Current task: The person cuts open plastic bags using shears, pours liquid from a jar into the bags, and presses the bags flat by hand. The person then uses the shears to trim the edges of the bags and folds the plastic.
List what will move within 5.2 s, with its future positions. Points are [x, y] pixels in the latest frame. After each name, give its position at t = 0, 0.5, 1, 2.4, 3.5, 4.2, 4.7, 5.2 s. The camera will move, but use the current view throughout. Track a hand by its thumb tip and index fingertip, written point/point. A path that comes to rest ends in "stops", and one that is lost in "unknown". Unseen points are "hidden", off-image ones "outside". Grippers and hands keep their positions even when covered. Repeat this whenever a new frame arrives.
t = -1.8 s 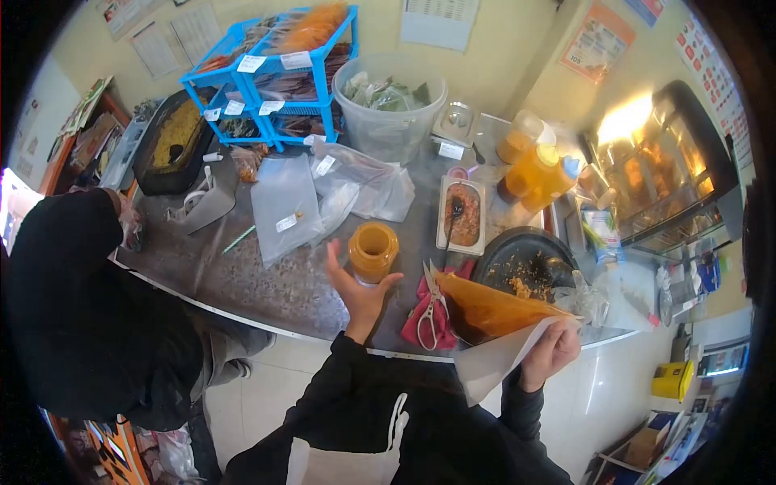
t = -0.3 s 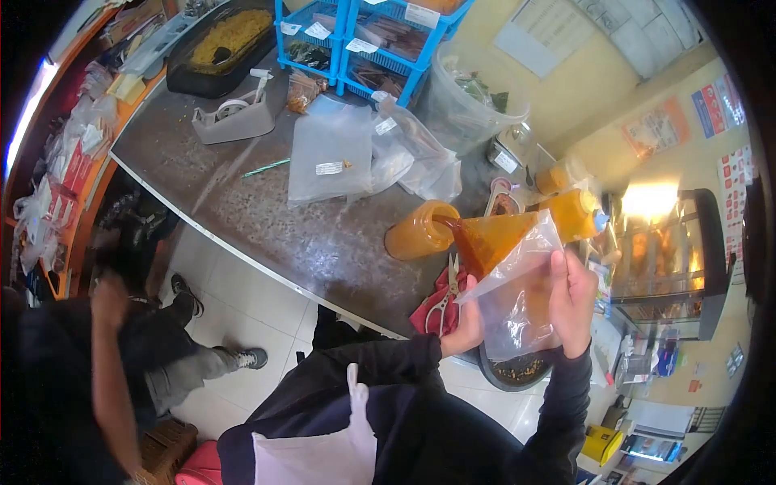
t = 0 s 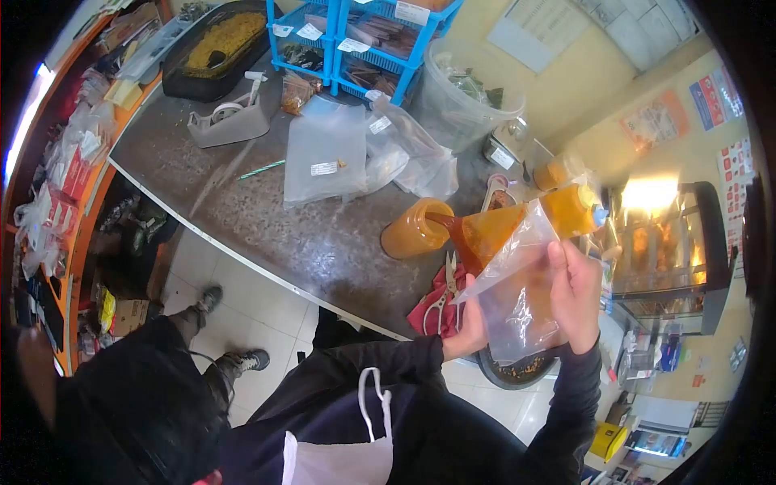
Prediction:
clear pouch of orange liquid: [507, 267] [512, 262] [514, 250] [505, 220] [506, 207] [504, 204] [504, 201] [500, 199]
left hand: [469, 271]/[517, 263] [472, 280]/[511, 266] [474, 266]/[519, 254] [472, 241]/[512, 227] [533, 288]/[528, 258] [539, 300]/[532, 260] [528, 300]/[537, 285] [523, 292]/[540, 288]
right hand: [555, 243]/[548, 260] [553, 227]/[557, 247] [538, 199]/[545, 215] [550, 154]/[544, 149] [524, 119]/[523, 121] [521, 115]/[521, 116] stops

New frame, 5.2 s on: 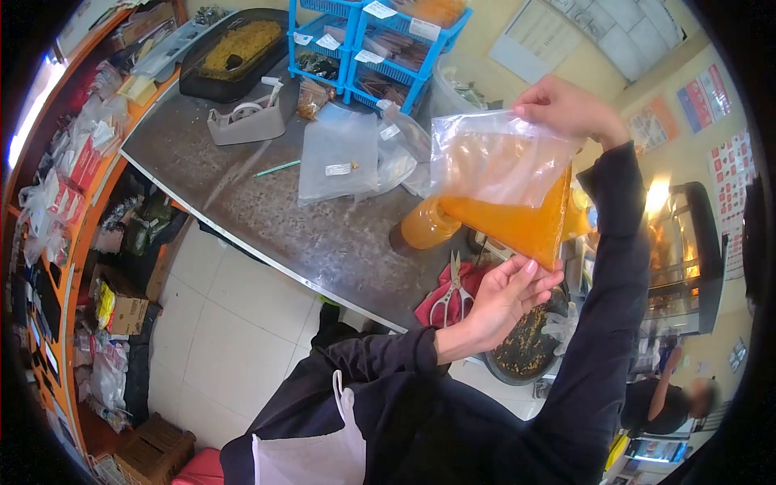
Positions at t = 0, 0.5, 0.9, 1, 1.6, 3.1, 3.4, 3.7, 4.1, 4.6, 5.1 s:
clear pouch of orange liquid: [504, 184] [508, 191] [510, 193] [510, 193] [513, 194] [506, 191] [502, 193] [505, 191] [509, 200] [506, 247] [464, 269]
left hand: [528, 264]/[543, 262] [486, 238]/[497, 234] [488, 238]/[499, 236] [489, 238]/[500, 235] [490, 239]/[505, 236] [430, 245]/[401, 217] [419, 249]/[410, 207] [419, 264]/[407, 242] [470, 235]/[485, 228] [468, 254]/[463, 239] [435, 278]/[435, 252]
right hand: [518, 112]/[517, 115] [521, 118]/[522, 122] [526, 120]/[527, 126] [527, 119]/[528, 126] [530, 121]/[530, 126] [521, 124]/[519, 126] [515, 121]/[519, 127] [517, 122]/[519, 127] [530, 132]/[531, 136] [561, 248]/[556, 237] [485, 309]/[480, 298]

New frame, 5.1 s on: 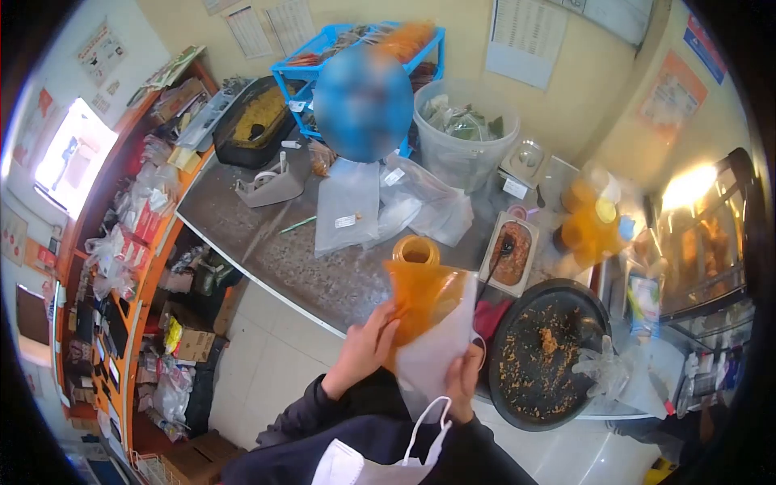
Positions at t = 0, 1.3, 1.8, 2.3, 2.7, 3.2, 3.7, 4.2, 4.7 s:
clear pouch of orange liquid: [430, 315] [351, 259] [350, 248] [343, 230] [317, 203] [353, 233] [378, 252] [392, 221] [393, 200]
flat translucent labelled bag: [347, 206] [346, 199] [336, 204] [336, 204] [336, 204] [336, 204] [356, 218] [354, 245] [323, 237]
left hand: [396, 325]/[393, 300] [357, 224]/[357, 218] [347, 239]/[345, 233] [324, 229]/[332, 217] [285, 230]/[298, 196] [312, 239]/[342, 234] [332, 191]/[332, 181] [332, 225]/[336, 214] [294, 222]/[297, 215]
right hand: [457, 356]/[457, 343] [367, 261]/[365, 253] [365, 250]/[363, 239] [355, 216]/[357, 210] [339, 203]/[355, 193] [339, 265]/[358, 245] [362, 269]/[383, 262] [376, 236]/[394, 231] [386, 222]/[399, 208]

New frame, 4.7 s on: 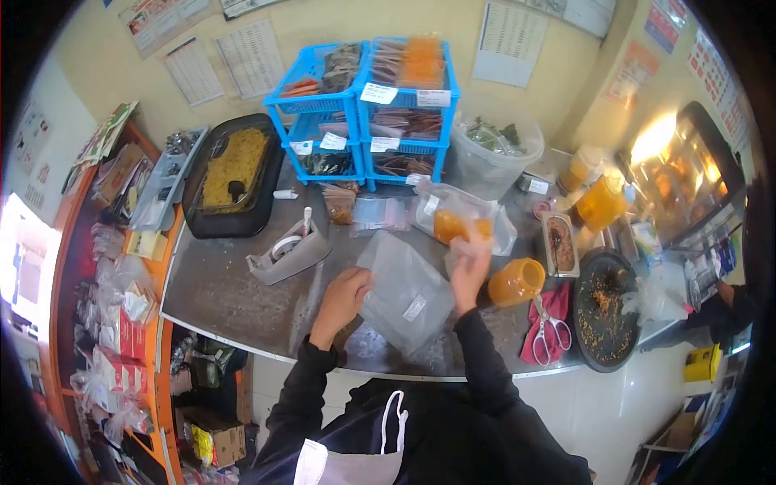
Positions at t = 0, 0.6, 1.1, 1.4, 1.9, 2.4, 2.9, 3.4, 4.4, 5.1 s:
clear pouch of orange liquid: [462, 230] [411, 238] [417, 321] [420, 367] [428, 355] hidden hidden hidden hidden hidden
flat translucent labelled bag: [404, 293] [394, 312] [379, 364] [385, 384] [388, 364] [406, 311] [403, 331] [408, 302] [408, 241] [408, 241]
translucent labelled outer bag: [463, 212] [463, 212] [463, 212] [463, 212] [463, 212] [463, 212] [463, 212] [463, 212] [470, 186] [397, 271]
left hand: [369, 289]/[370, 279] [372, 298]/[384, 294] [386, 334]/[389, 329] [407, 358]/[408, 354] [410, 347]/[403, 334] [426, 377]/[417, 361] [458, 391]/[461, 376] [400, 296]/[390, 275] [478, 173]/[486, 171] [365, 230]/[369, 191]
right hand: [462, 255]/[472, 237] [423, 253]/[416, 219] [436, 332]/[420, 317] [430, 381]/[408, 373] [419, 362]/[406, 336] [407, 366]/[399, 349] [408, 368]/[395, 353] [464, 323]/[452, 308] [552, 348]/[564, 337] [553, 349]/[561, 337]

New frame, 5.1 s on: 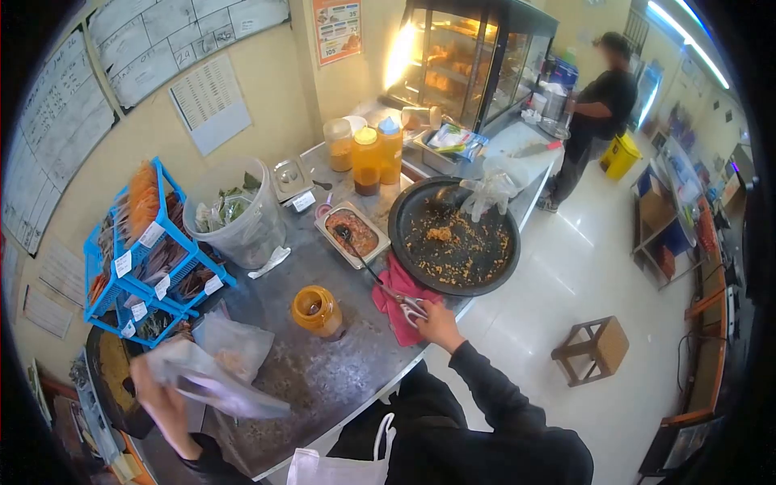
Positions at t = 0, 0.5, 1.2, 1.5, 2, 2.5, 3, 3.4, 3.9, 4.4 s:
translucent labelled outer bag: [218, 382] [241, 403] [253, 423] [257, 426] [258, 425] [256, 436] [238, 442] [262, 384] stops
metal kitchen shears: [405, 302] [418, 358] [294, 396] [278, 404] [267, 408] [253, 425] [228, 392] [387, 379] [406, 318] [406, 318]
strip of translucent plastic: hidden hidden hidden hidden hidden hidden [158, 447] [195, 411] [217, 380] [263, 332]
left hand: [166, 379]/[145, 356] [216, 381]/[203, 369] [238, 417]/[223, 407] [240, 423]/[236, 417] [238, 422]/[237, 415] [218, 427]/[217, 420] [134, 423]/[138, 415] [173, 409]/[156, 397] [197, 377]/[181, 359] [229, 330]/[229, 320]
right hand: [419, 319]/[419, 302] [426, 391]/[420, 371] [324, 408]/[303, 380] [307, 411]/[284, 387] [295, 415]/[279, 394] [272, 432]/[262, 412] [244, 408]/[237, 390] [377, 382]/[377, 363] [360, 367]/[354, 348] [284, 351]/[280, 338]

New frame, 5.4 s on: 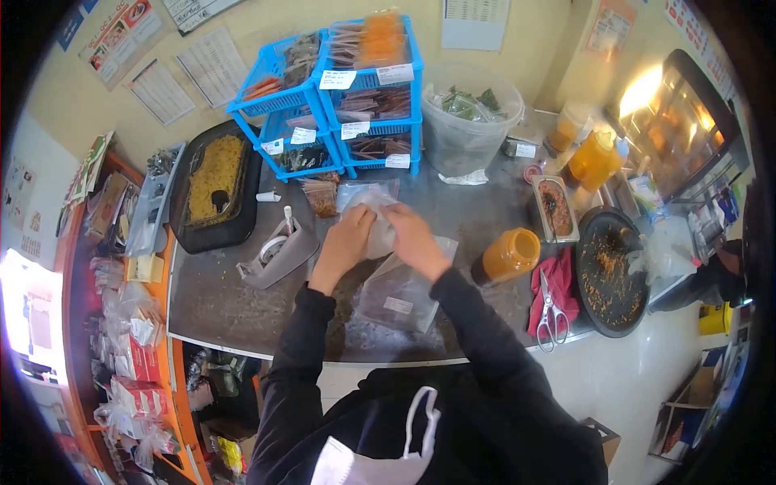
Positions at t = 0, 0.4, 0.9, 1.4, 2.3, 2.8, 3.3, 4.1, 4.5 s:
translucent labelled outer bag: [406, 291] [417, 286] [418, 300] [410, 301] [421, 230] [426, 242] stops
clear pouch of dark red sauce: hidden hidden [429, 263] [414, 296] [304, 248] [396, 318] [401, 321] [387, 309] [393, 302]
left hand: [364, 232]/[373, 216] [423, 252]/[434, 238] [409, 295]/[421, 285] [406, 290]/[415, 282] [241, 226]/[263, 204] [346, 318]/[355, 312] [394, 323]/[387, 303] [403, 317]/[386, 291] [403, 314]/[391, 290]
right hand: [395, 231]/[382, 213] [428, 292]/[442, 277] [435, 311]/[441, 298] [415, 326]/[437, 303] [424, 262]/[456, 252] [442, 303]/[436, 300] [418, 329]/[421, 308] [409, 304]/[415, 275] [403, 312]/[409, 281]

